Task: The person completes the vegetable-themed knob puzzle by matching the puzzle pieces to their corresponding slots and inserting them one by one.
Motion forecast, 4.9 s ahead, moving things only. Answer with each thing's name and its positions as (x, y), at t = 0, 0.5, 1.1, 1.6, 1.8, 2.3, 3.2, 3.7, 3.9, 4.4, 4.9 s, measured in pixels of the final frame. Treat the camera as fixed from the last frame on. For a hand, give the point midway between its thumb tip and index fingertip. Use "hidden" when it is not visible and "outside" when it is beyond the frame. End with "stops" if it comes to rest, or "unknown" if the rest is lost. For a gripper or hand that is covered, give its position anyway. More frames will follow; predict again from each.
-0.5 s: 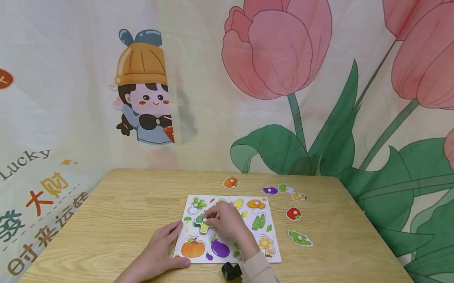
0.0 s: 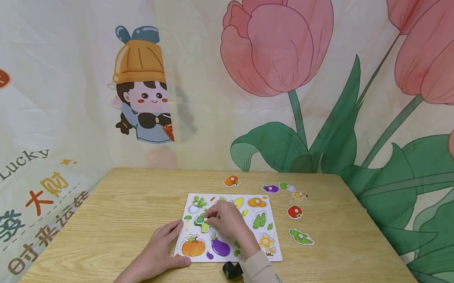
right hand: (195, 217) (193, 217) (192, 218) (192, 218) (192, 218) (193, 217) (209, 202) (249, 201) (269, 203) (285, 207) (284, 208)

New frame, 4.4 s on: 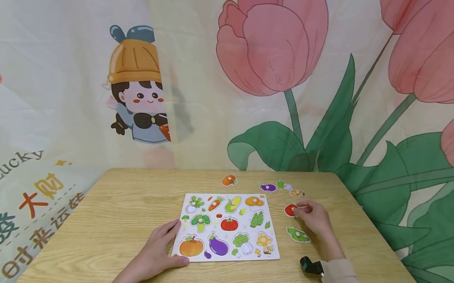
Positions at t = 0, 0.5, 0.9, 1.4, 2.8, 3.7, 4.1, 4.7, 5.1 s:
red tomato puzzle piece: (292, 210) (292, 210) (292, 210) (292, 210) (237, 219) (229, 224) stops
right hand: (282, 205) (282, 207) (281, 207) (281, 208) (225, 216) (216, 219) stops

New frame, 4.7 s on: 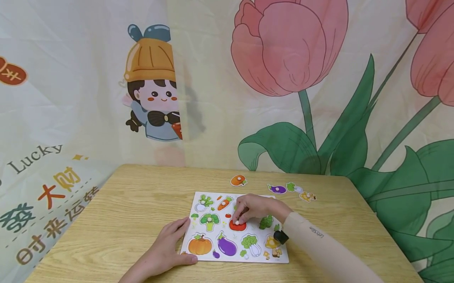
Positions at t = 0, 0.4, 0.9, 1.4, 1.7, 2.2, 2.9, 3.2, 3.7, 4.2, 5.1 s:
green pea pod puzzle piece: (309, 239) (309, 239) (309, 239) (309, 239) (309, 239) (309, 239) (309, 239) (308, 239) (307, 239) (306, 237) (270, 220)
right hand: (225, 221) (225, 221) (225, 221) (226, 215) (238, 209) (280, 217) (298, 235) (297, 236) (294, 237) (293, 234) (260, 215)

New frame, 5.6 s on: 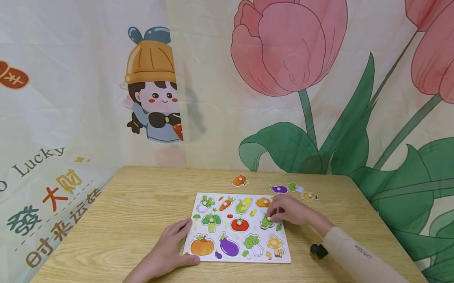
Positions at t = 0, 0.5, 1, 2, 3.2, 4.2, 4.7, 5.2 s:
right hand: (256, 217) (255, 218) (256, 218) (256, 218) (255, 218) (230, 174) (230, 174) (229, 178)

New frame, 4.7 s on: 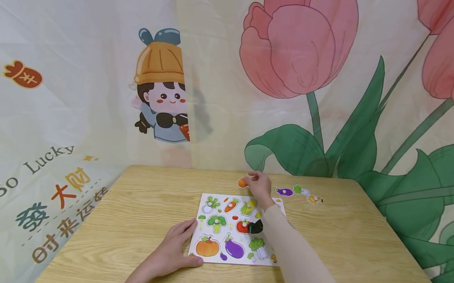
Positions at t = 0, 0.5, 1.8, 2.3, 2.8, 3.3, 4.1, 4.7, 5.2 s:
orange pumpkin puzzle piece: (245, 182) (245, 183) (244, 185) (239, 188) (224, 219) (217, 238) (210, 245) (208, 247) (207, 248)
right hand: (235, 175) (234, 179) (233, 182) (228, 186) (211, 215) (205, 234) (198, 240) (195, 241) (194, 241)

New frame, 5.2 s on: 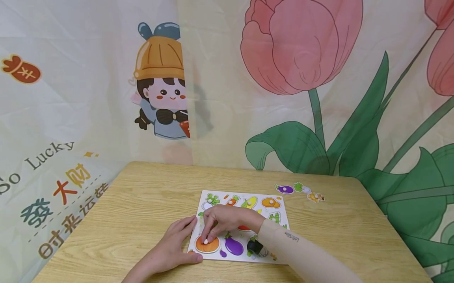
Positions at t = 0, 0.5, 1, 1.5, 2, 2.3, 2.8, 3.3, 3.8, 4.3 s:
right hand: (194, 238) (194, 239) (194, 239) (195, 239) (194, 239) (196, 238) (229, 206) (269, 186) stops

